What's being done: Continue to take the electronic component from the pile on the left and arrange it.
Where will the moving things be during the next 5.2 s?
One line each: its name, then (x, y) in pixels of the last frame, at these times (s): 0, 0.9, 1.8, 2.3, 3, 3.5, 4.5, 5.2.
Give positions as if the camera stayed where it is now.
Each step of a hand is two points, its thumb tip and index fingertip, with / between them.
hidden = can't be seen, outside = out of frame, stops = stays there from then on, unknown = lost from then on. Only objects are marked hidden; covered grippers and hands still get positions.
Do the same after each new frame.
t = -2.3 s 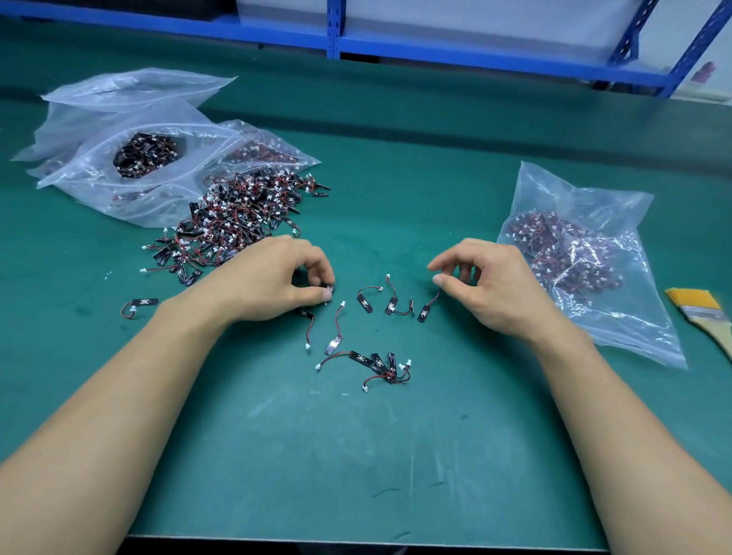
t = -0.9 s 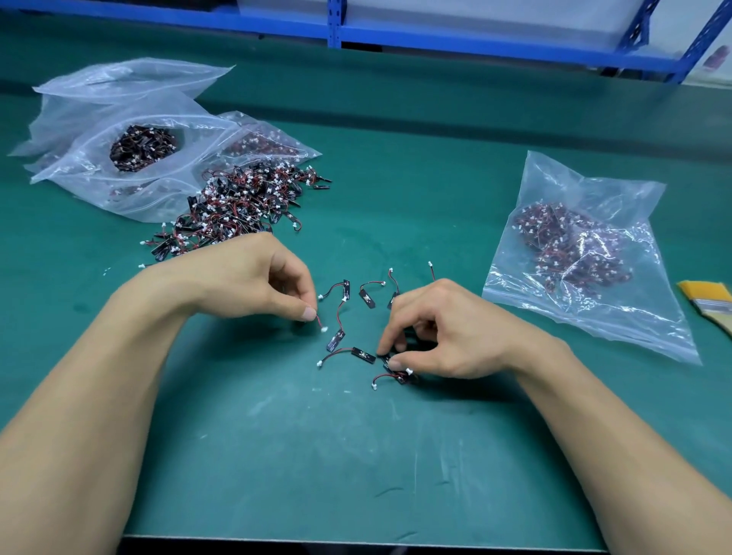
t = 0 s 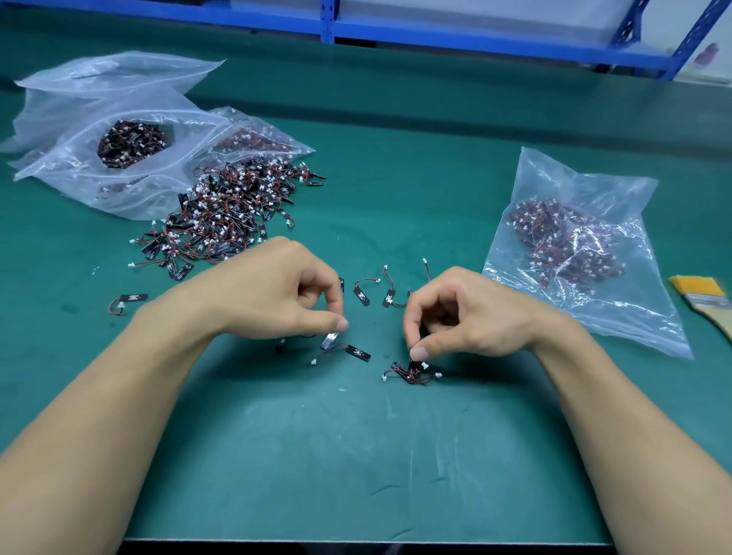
small black wired component: (415, 364) (383, 335) stops
small black wired component: (390, 356) (390, 356) (422, 369) (441, 334) stops
small black wired component: (401, 372) (401, 372) (401, 372) (401, 372) (409, 386) (265, 207) hidden hidden
left hand: (344, 324)/(330, 323) (358, 337)/(376, 334) (318, 261)/(327, 262) (392, 342)/(396, 334) (399, 369)/(394, 364) (260, 205)/(267, 200) (322, 267)/(326, 267) (306, 239)/(312, 245)
right hand: (411, 359)/(419, 351) (384, 328)/(391, 324) (421, 379)/(410, 371) (443, 347)/(459, 341) (429, 267)/(440, 293) (433, 258)/(443, 283) (441, 253)/(447, 276) (447, 246)/(453, 271)

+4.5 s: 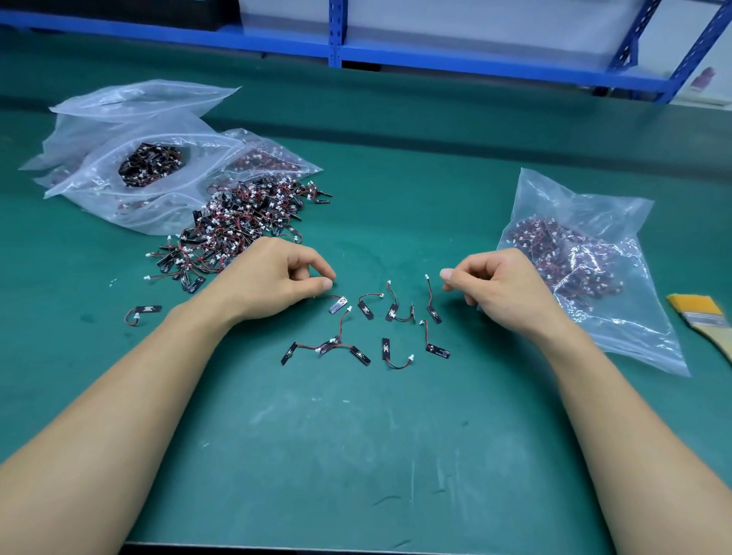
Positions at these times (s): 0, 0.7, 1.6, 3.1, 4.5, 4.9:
left hand: (328, 282)/(331, 282) (312, 255)/(319, 261) (320, 266)/(326, 272) stops

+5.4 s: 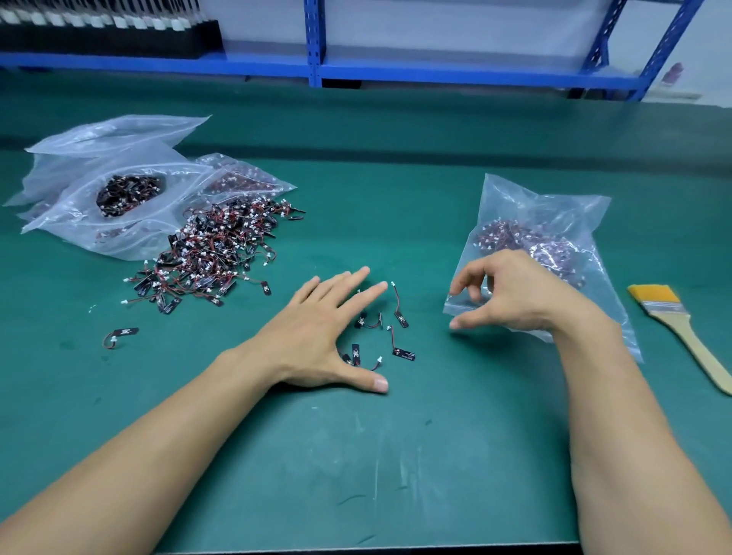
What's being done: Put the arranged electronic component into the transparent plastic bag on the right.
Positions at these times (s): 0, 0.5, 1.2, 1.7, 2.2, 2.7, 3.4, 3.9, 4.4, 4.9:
clear zip bag of components: (541, 261) (532, 256) (495, 262) (496, 260) stops
bunch of wired components: (360, 334) (383, 325) (354, 312) (354, 309) (348, 299) (436, 285) (461, 287) (454, 281) stops
left hand: (386, 385)/(386, 279) (407, 325)/(401, 314) (382, 336)/(376, 283) (374, 312)/(367, 307) (357, 297)/(356, 294) (446, 267)/(445, 277) (460, 264)/(446, 272) (415, 297)/(451, 253) (417, 321)/(450, 297) (409, 312)/(406, 314)
right hand: (449, 328)/(456, 300) (466, 304)/(452, 299) (448, 309)/(445, 303) (426, 267)/(428, 275) (434, 260)/(434, 272) (446, 268)/(425, 259) (459, 239)/(446, 230) (454, 238)/(446, 233) (450, 246)/(441, 245) (454, 241)/(446, 240)

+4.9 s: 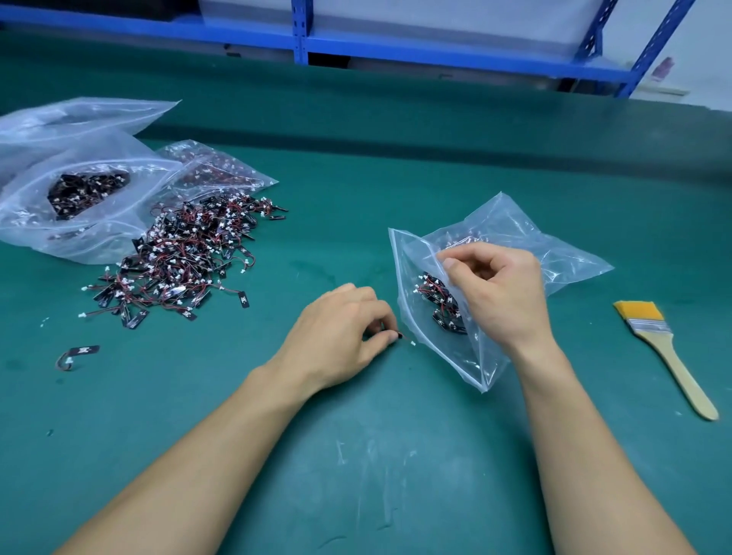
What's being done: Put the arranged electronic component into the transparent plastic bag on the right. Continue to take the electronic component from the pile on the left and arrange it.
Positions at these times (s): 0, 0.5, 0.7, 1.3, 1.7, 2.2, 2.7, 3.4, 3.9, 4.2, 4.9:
clear zip bag of components: (487, 279) (479, 279) (473, 281) (505, 287) (517, 290) stops
small black wired component: (242, 299) (242, 299) (242, 299) (242, 299) (242, 299) (242, 299) (242, 299) (242, 299) (314, 301) (313, 301) (326, 310)
left hand: (397, 332)/(393, 333) (408, 326)/(434, 298) (371, 309)/(379, 303) (248, 264)/(250, 254) (242, 264)/(245, 262) (277, 272)/(282, 266) (224, 303)/(262, 277) (272, 304)/(279, 301) (298, 313)/(306, 310) (298, 316)/(306, 312) (296, 315)/(301, 313)
right hand: (446, 259)/(439, 260) (435, 261)/(426, 258) (397, 284)/(391, 262) (426, 277)/(434, 281) (387, 310)/(395, 295) (416, 296)/(436, 276) (416, 297)/(440, 279) (354, 321)/(358, 296) (308, 367)/(310, 312) (308, 369)/(311, 315) (316, 358)/(324, 324)

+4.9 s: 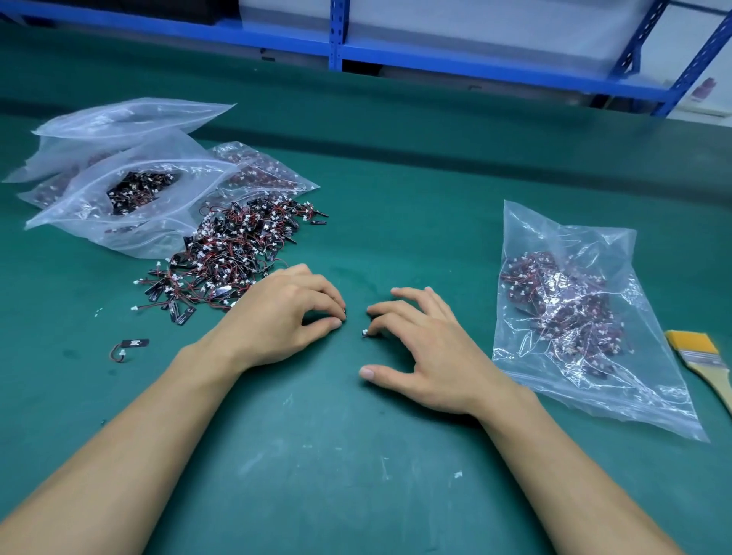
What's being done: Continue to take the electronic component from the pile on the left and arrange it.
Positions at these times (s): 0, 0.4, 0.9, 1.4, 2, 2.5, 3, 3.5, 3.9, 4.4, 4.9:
small black wired component: (372, 319) (383, 313) stops
small black wired component: hidden (342, 309) (342, 309) (342, 309) (342, 309) (342, 309) (342, 309) (342, 309) (342, 309) (357, 302) (384, 310)
small black wired component: hidden (268, 263) (315, 273) (380, 325) (417, 316) stops
small black wired component: hidden hidden hidden hidden hidden hidden (287, 284) (314, 294) (322, 306) (312, 296) (329, 291)
left hand: (340, 322)/(344, 321) (256, 274)/(270, 258) (314, 274)/(315, 269) (379, 322)/(374, 304) (272, 288)/(294, 269) (257, 279)/(275, 263) (262, 285)/(295, 261) (313, 300)/(317, 274) (325, 312)/(329, 279) (307, 285)/(315, 275) (307, 280)/(319, 263)
right hand: (362, 368)/(366, 333) (385, 334)/(387, 307) (376, 352)/(376, 323) (384, 321)/(385, 326) (440, 295)/(443, 308) (434, 300)/(436, 310) (433, 301)/(434, 309) (387, 334)/(386, 306) (352, 353)/(353, 307) (343, 343)/(353, 303) (369, 321)/(382, 313)

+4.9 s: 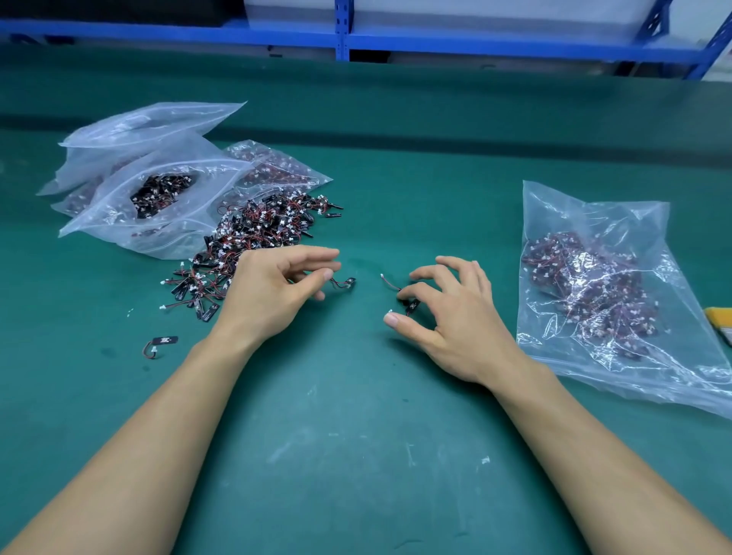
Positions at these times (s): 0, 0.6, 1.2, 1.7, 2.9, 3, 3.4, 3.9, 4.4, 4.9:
small black wired component: (405, 303) (405, 303) (405, 303) (405, 303) (405, 303) (405, 303) (411, 308) (415, 311) (423, 300) (423, 300)
small black wired component: (347, 283) (364, 309) (352, 298) (357, 302) (366, 317) (366, 317) (364, 315) (370, 319) (370, 299) hidden
small black wired component: hidden hidden (347, 293) (350, 297) (336, 281) (337, 289) hidden hidden hidden hidden
left hand: (324, 273)/(336, 255) (359, 295)/(365, 275) (321, 286)/(343, 267) (349, 294)/(354, 290) (332, 280)/(340, 279) (334, 286)/(337, 287) (374, 322)/(381, 314) (370, 317)/(377, 314) (347, 296)/(383, 271) (376, 326)/(410, 288)
right hand: (388, 310)/(401, 302) (393, 311)/(399, 302) (391, 320)/(400, 299) (391, 319)/(399, 297) (416, 294)/(412, 294) (426, 294)/(418, 290) (413, 302)/(405, 296) (410, 316)/(414, 315) (446, 300)/(434, 298) (457, 300)/(444, 304)

